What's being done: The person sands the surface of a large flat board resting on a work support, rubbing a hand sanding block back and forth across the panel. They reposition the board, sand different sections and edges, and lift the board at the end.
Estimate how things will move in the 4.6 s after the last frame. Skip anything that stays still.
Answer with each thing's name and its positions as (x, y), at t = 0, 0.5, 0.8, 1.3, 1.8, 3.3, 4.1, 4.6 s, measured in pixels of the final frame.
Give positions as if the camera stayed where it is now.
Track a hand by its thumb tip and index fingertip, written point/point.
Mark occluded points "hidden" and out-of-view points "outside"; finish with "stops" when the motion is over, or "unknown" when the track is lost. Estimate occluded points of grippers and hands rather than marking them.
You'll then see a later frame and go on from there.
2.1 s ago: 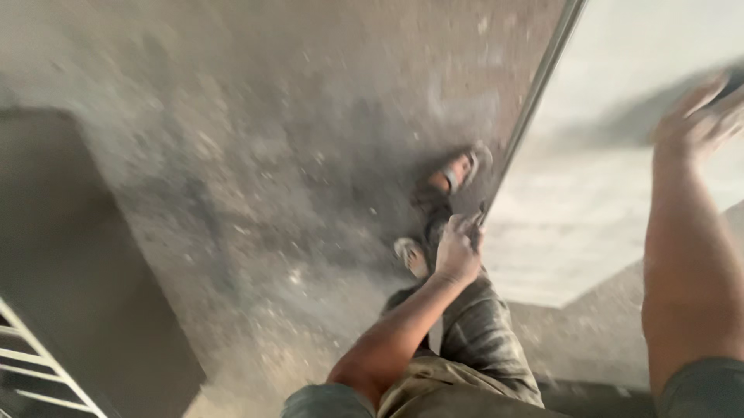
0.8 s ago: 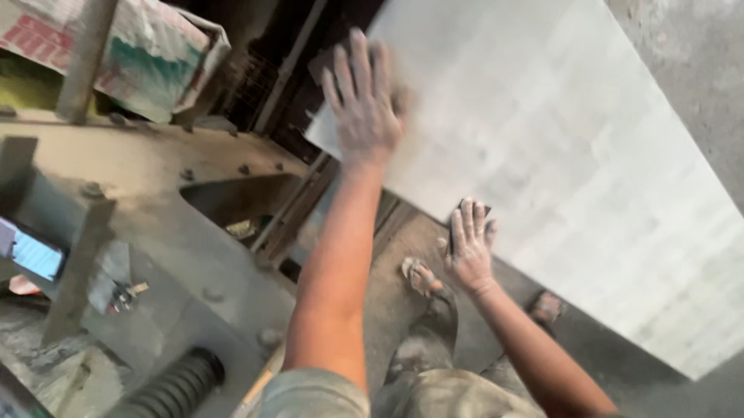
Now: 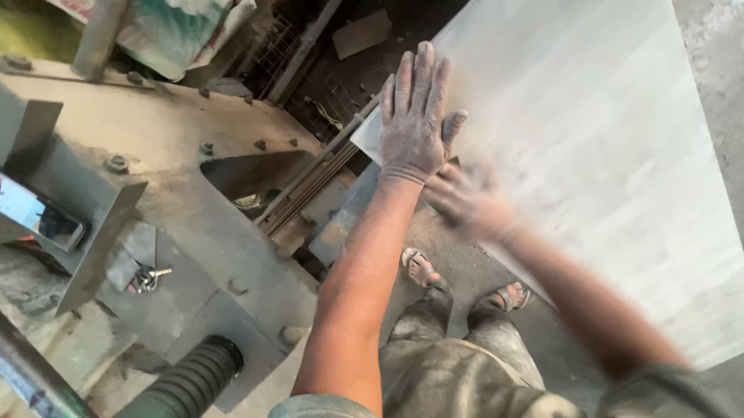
dark sandpaper pad: (448, 176) (630, 36) (645, 97) (667, 180) (688, 142) (517, 98) (561, 119) (605, 78)
left hand: (463, 111)/(445, 58) (471, 127)/(439, 70) (486, 134)/(436, 58) (479, 123)/(442, 58) (455, 120)/(421, 64) (455, 109)/(431, 52) (471, 116)/(445, 56) (471, 115)/(445, 56)
right hand: (449, 205)/(439, 168) (588, 35)/outside (527, 8)/outside (613, 120)/(652, 97) (669, 109)/(678, 87) (510, 146)/(512, 92) (555, 96)/(600, 75) (574, 83)/(619, 63)

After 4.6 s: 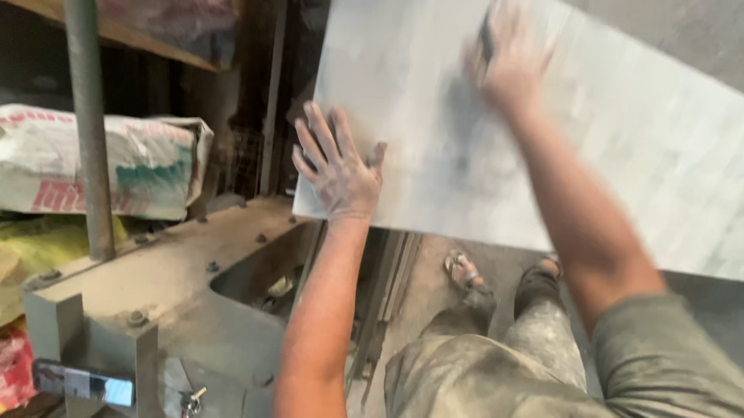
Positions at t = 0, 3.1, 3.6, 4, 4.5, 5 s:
dark sandpaper pad: (493, 41) hidden (541, 151) (563, 125) (580, 158) (595, 187)
left hand: (382, 140)/(332, 109) (440, 113)/(419, 86) (432, 117)/(409, 87) (529, 133)/(525, 100) (529, 146)/(509, 119) (525, 147)/(504, 120)

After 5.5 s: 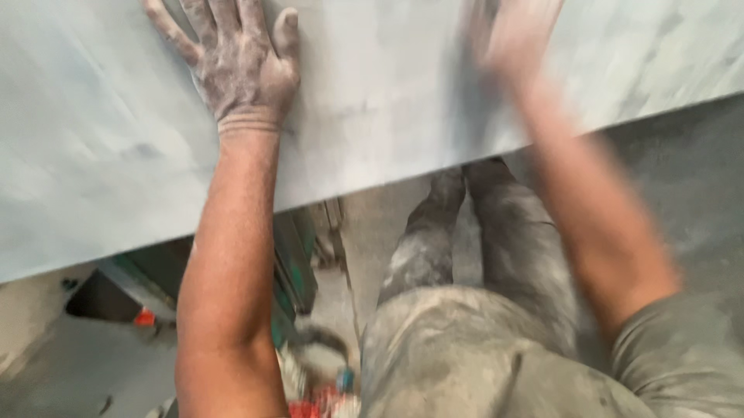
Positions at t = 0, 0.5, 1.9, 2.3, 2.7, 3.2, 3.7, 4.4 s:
dark sandpaper pad: (494, 14) outside hidden hidden hidden hidden outside outside
left hand: (290, 10)/outside outside (433, 7)/outside (421, 15)/outside (432, 20)/outside (421, 12)/outside (431, 16)/outside (448, 30)/outside
right hand: (457, 74)/(492, 24) (473, 78)/(514, 30) (484, 44)/outside (542, 139)/(577, 135) (546, 137)/(576, 136) (564, 120)/(591, 126) outside outside

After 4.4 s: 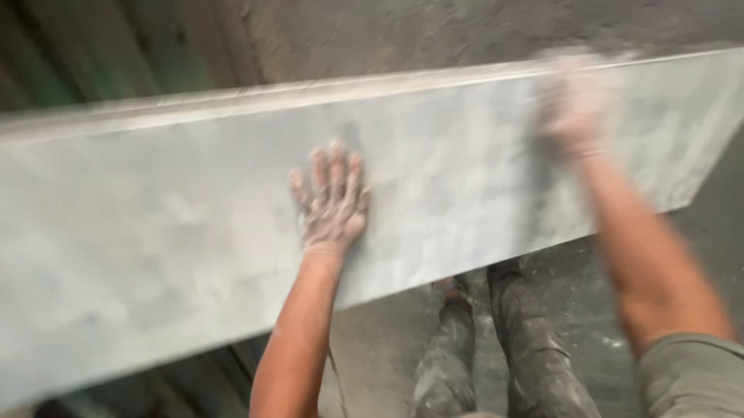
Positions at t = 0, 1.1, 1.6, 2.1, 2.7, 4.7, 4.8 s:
large pale grey panel: (291, 209) (291, 209) (291, 209) (291, 209) (352, 195) hidden outside
dark sandpaper pad: (564, 93) (97, 117) outside (442, 90) (661, 385) hidden hidden
left hand: (368, 191)/(355, 154) (235, 220)/(200, 182) (249, 198)/(213, 166) (217, 224)/(173, 195) (424, 75)/(380, 77) outside/(436, 350) (344, 344)/(370, 281)
right hand: (467, 109)/(469, 71) (104, 139)/(62, 102) outside (428, 110)/(422, 71) (643, 369)/(649, 361) unknown

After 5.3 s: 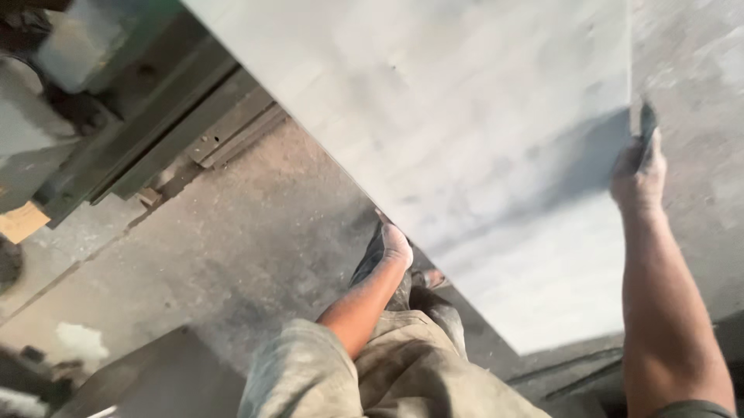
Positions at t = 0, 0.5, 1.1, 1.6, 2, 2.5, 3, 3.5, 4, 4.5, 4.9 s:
large pale grey panel: (465, 93) (395, 81) (470, 100) stops
dark sandpaper pad: (646, 130) (612, 107) (449, 273) (482, 260) (367, 64) (373, 138) (423, 234) (487, 243) (518, 164) (512, 34) (548, 122)
left hand: (372, 201)/(394, 192) (367, 198)/(377, 195) (433, 269)/(430, 267) (454, 249)/(462, 234) (396, 15)/outside (395, 16)/outside (394, 12)/outside (388, 12)/outside (374, 24)/outside (375, 30)/outside (385, 38)/outside
right hand: (634, 140)/(643, 121) (603, 119)/(606, 106) (462, 301)/(459, 289) (478, 284)/(490, 277) (375, 111)/(389, 97) (353, 153)/(371, 142) (391, 205)/(413, 201) (427, 170)/(459, 168) (463, 105)/(507, 104) (475, 54)/(515, 27) (491, 100)/(535, 90)

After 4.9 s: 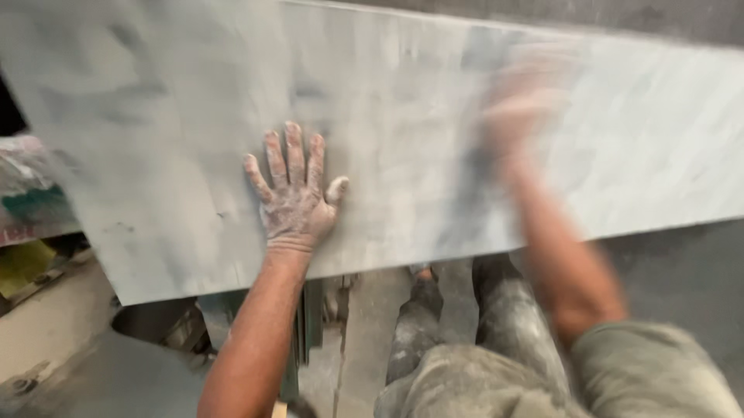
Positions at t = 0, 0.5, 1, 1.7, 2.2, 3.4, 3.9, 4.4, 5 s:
dark sandpaper pad: (529, 81) (457, 165) (473, 78) (464, 180) (482, 151) (455, 180) (420, 183) (404, 127) (424, 174)
left hand: (344, 178)/(317, 135) (346, 170)/(322, 126) (346, 155)/(327, 101) (342, 162)/(323, 109) (333, 164)/(314, 113) (338, 163)/(315, 110) (350, 153)/(334, 104) (266, 172)/(219, 122) (268, 175)/(224, 126)
right hand: (462, 114)/(490, 72) (437, 206)/(461, 175) (445, 102)/(472, 64) (437, 188)/(465, 152) (456, 168)/(487, 132) (432, 212)/(453, 182) (398, 201)/(420, 156) (370, 185)/(387, 141) (397, 185)/(421, 144)

